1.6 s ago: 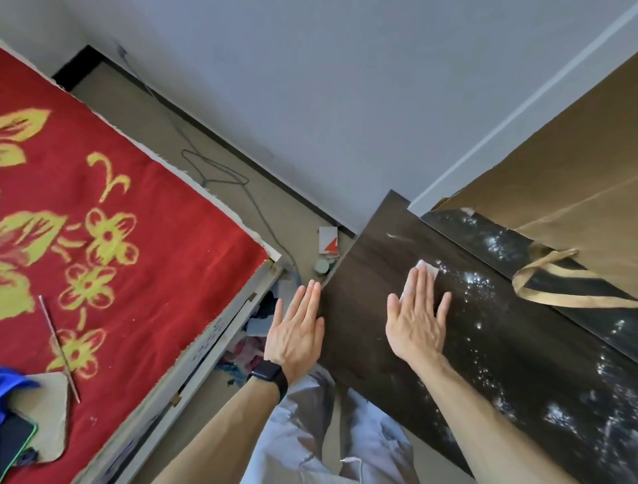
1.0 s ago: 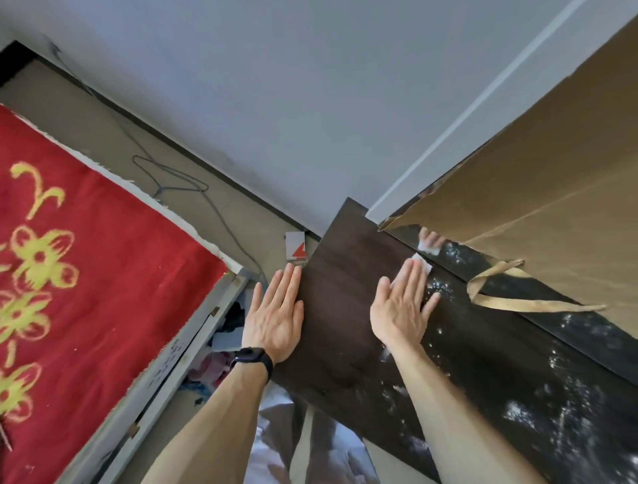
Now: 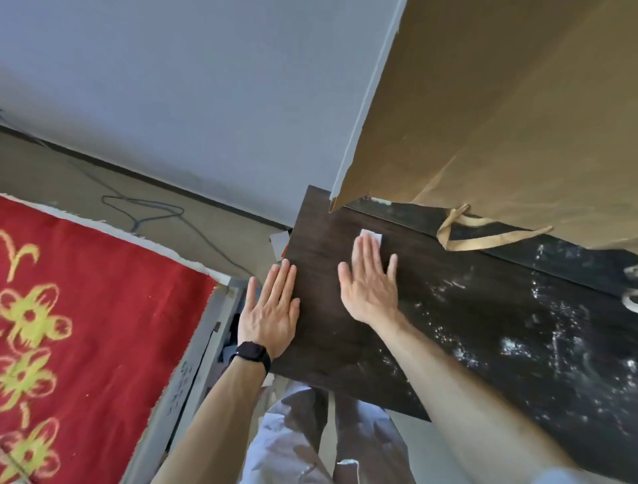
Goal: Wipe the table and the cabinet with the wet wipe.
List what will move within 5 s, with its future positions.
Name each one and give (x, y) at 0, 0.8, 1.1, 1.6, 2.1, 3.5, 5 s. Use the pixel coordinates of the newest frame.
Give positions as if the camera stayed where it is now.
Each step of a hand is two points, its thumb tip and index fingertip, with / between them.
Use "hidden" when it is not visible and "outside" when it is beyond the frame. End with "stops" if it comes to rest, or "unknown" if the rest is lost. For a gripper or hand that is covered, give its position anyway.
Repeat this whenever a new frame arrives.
white wet wipe: (371, 239) (337, 278) (444, 322) (399, 348) (303, 335) (284, 365) (351, 333)
left hand: (295, 296)/(288, 266) (285, 346)/(276, 317) (288, 357)/(280, 320) (281, 370)/(281, 333) (263, 377)/(266, 337) (232, 373)/(222, 337) (297, 359)/(294, 324)
right hand: (348, 262)/(365, 238) (316, 313)/(330, 281) (413, 343)/(435, 322) (374, 380)/(391, 349) (287, 379)/(294, 341) (300, 392)/(289, 356) (332, 369)/(350, 336)

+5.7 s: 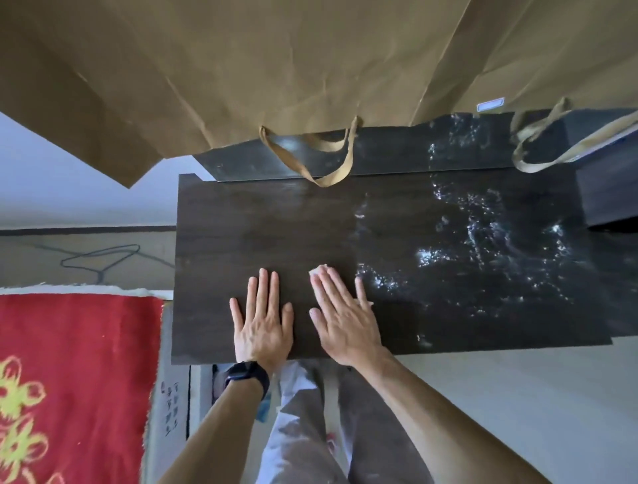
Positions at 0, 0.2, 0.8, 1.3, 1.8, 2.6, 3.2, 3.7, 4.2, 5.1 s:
white wet wipe: (319, 271) (429, 259) (413, 211) (381, 181) (337, 197) (380, 233) (369, 274) (362, 303) (371, 287) (567, 281)
left hand: (283, 305)/(268, 275) (290, 294)/(269, 270) (289, 289)/(268, 265) (288, 289)/(267, 264) (288, 289)/(267, 264) (287, 290)/(267, 266) (288, 291)/(270, 267) (288, 291)/(268, 267) (289, 291)/(269, 267) (427, 292)/(406, 261)
right hand: (317, 308)/(321, 273) (407, 292)/(429, 264) (397, 241)/(416, 213) (371, 213)/(384, 184) (333, 232)/(339, 199) (364, 268)/(382, 236) (354, 310)/(371, 276) (350, 338)/(362, 303) (354, 323)/(371, 288) (544, 311)/(563, 284)

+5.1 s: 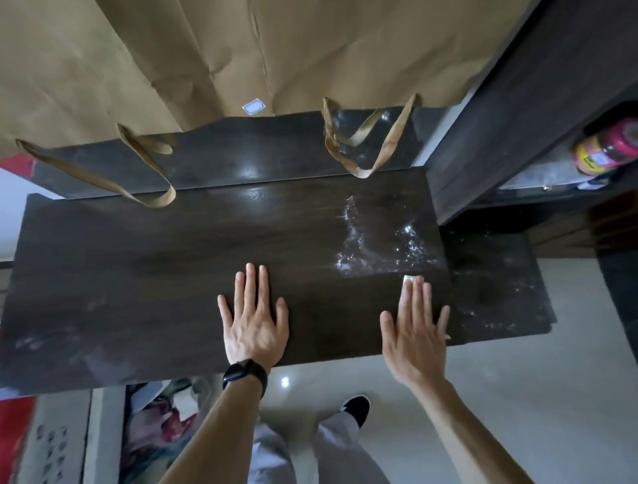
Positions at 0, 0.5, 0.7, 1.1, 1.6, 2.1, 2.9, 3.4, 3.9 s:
white wet wipe: (412, 279) (409, 236) (362, 256) (393, 192) (267, 219) (398, 179) (456, 296) (439, 290) (455, 275)
left hand: (277, 300)/(256, 269) (274, 297)/(257, 268) (276, 296)/(258, 267) (273, 296)/(257, 266) (274, 297)/(256, 267) (274, 296)/(258, 266) (274, 296)/(256, 267) (274, 296)/(256, 268) (383, 301)/(359, 271)
right hand: (390, 311)/(412, 283) (395, 262)/(413, 238) (351, 289)/(366, 257) (378, 216)/(399, 194) (277, 248)/(269, 217) (377, 203)/(402, 180) (415, 302)/(457, 299) (414, 319)/(441, 292) (445, 301)/(457, 271)

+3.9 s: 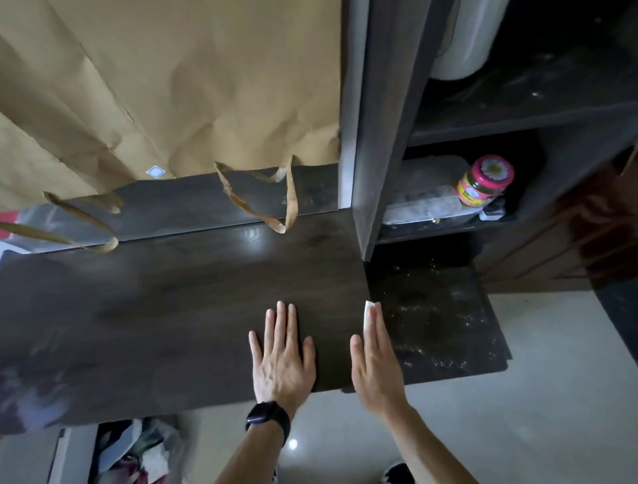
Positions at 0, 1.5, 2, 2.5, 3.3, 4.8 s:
white wet wipe: (369, 307) (379, 336) (379, 339) (378, 315) (363, 285) (372, 338)
left hand: (303, 337)/(284, 308) (323, 327)/(302, 297) (330, 323)/(307, 297) (358, 309)/(343, 281) stops
right hand: (358, 334)/(372, 304) (383, 342)/(375, 332) (383, 339)/(374, 336) (382, 328)/(376, 315) (368, 307)/(362, 282) (377, 378)/(373, 348)

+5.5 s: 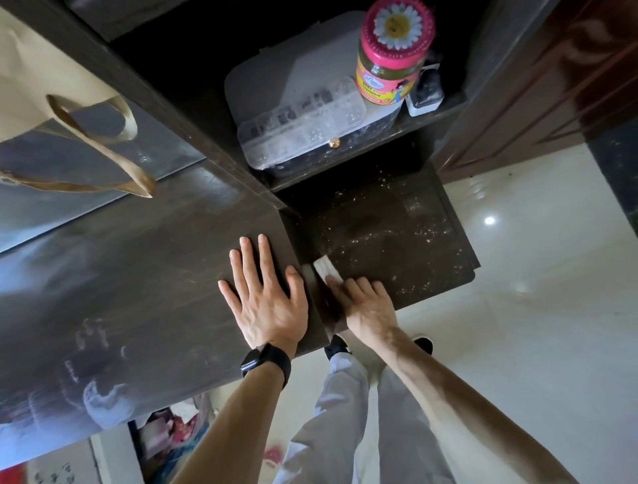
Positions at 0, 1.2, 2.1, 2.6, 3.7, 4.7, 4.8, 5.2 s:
white wet wipe: (326, 269) (326, 279) (383, 293) (362, 284) (344, 282) (363, 209) (368, 210) (311, 220)
left hand: (286, 271)/(258, 239) (287, 270)/(259, 240) (287, 270)/(259, 239) (286, 270)/(258, 240) (287, 272)/(257, 241) (291, 246)/(256, 219) stops
right hand: (346, 309)/(336, 275) (342, 304)/(329, 290) (400, 331)/(387, 302) (379, 324)/(367, 291) (358, 314)/(349, 287) (366, 240)/(368, 209) (371, 240)/(374, 209) (319, 249)/(319, 214)

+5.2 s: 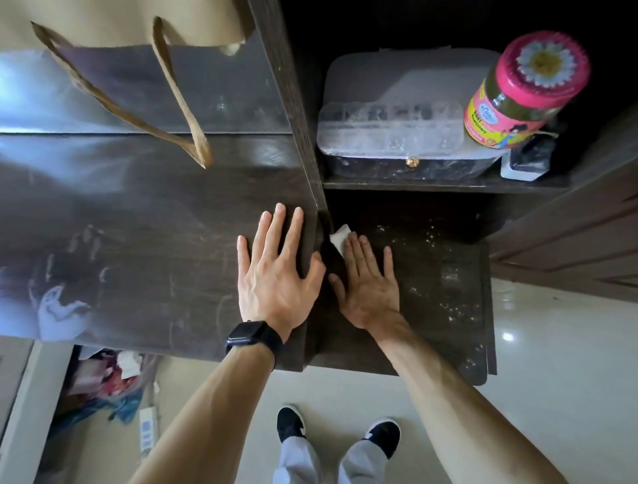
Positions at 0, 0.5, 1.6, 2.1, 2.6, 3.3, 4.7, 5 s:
white wet wipe: (342, 239) (359, 230) (370, 316) (409, 307) (451, 258) (428, 258) (449, 345) (439, 277)
right hand: (335, 272)/(353, 238) (350, 263)/(363, 231) (343, 359)/(373, 327) (374, 343)/(411, 317) (415, 282)/(453, 265) (383, 286)/(431, 266) (403, 373)/(448, 351) (405, 306)/(444, 282)

